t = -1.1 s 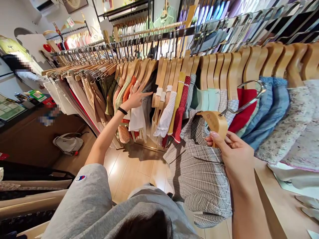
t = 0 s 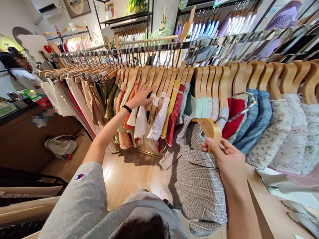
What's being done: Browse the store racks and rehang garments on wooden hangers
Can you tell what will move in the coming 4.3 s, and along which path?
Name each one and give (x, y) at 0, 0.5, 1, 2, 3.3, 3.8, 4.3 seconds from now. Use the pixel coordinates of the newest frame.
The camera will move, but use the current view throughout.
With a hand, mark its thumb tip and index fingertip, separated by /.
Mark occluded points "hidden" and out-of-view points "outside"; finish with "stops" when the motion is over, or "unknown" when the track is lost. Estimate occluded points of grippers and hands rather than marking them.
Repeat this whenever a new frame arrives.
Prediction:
gray plaid shirt on wooden hanger: (197, 176) (217, 187) outside hidden hidden hidden hidden
left hand: (152, 98)/(156, 87) (164, 96)/(163, 94) (250, 101)/(250, 94) (314, 106)/(304, 101) (261, 94)/(254, 90) (262, 103)/(269, 98) (253, 103)/(283, 97)
right hand: (204, 138)/(207, 138) (220, 148)/(215, 146) outside unknown

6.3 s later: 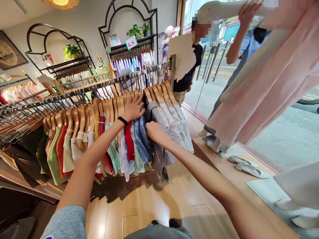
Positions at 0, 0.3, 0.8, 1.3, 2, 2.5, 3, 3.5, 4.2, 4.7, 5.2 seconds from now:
gray plaid shirt on wooden hanger: hidden (156, 139) (155, 137) (166, 158) (248, 230) (216, 225) (236, 222) (269, 236) outside (217, 235) (186, 229)
left hand: (144, 109)/(143, 106) (144, 113)/(144, 103) (144, 114)/(144, 104) (143, 115)/(145, 107) (253, 197)/(230, 187) (284, 206)/(251, 202) (280, 182)/(272, 183) (299, 205)/(283, 178) (301, 134)/(259, 159) (277, 151)/(253, 182) (221, 148)/(208, 173)

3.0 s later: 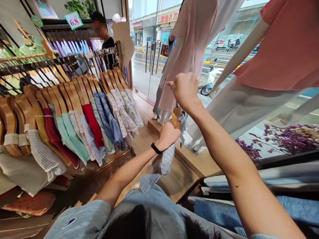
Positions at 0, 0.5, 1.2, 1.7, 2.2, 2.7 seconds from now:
gray plaid shirt on wooden hanger: (167, 151) (178, 150) (164, 157) (156, 158) (140, 164) (155, 160)
left hand: (181, 121)/(179, 124) (186, 129)/(182, 120) (182, 90)/(171, 110) (173, 100)/(168, 122) (151, 105)/(148, 125) (102, 102)/(110, 98)
right hand: (165, 78)/(171, 82) (174, 114)/(176, 113) (163, 126)/(168, 134) (157, 140)/(163, 147) (145, 147)/(146, 148) (135, 126)/(139, 125)

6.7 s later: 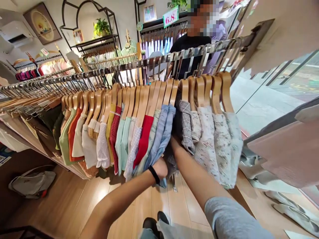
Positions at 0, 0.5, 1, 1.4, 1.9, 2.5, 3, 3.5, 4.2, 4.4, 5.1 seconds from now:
gray plaid shirt on wooden hanger: hidden hidden (184, 148) (181, 135) (172, 131) (174, 135) (176, 137) (177, 129) stops

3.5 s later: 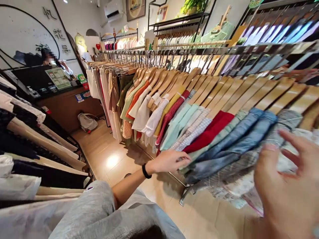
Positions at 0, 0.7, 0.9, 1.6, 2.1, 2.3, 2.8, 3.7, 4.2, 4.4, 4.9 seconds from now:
black top on wooden hanger: hidden (145, 95) (145, 95) (145, 95) (145, 95) (145, 95) (145, 95) (145, 95) (145, 95) (142, 97) (127, 118)
left hand: (189, 162)/(191, 162) (153, 101)/(160, 95) (150, 99)/(156, 97) (150, 100)/(156, 99) (151, 98)/(155, 94) (149, 97)/(154, 91) (155, 98)/(159, 92) (152, 98)/(158, 96) (151, 98)/(158, 94) stops

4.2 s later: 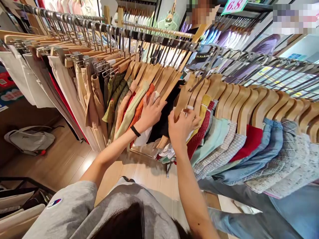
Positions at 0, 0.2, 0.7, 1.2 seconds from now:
black top on wooden hanger: (164, 119) (164, 120) (158, 166) (184, 209)
left hand: (158, 109)/(166, 103) (157, 108)/(166, 101) (157, 108)/(167, 101) (181, 103)/(183, 96)
right hand: (173, 111)/(174, 113) (173, 119)/(171, 123) (171, 155)/(173, 162) (198, 212)/(204, 219)

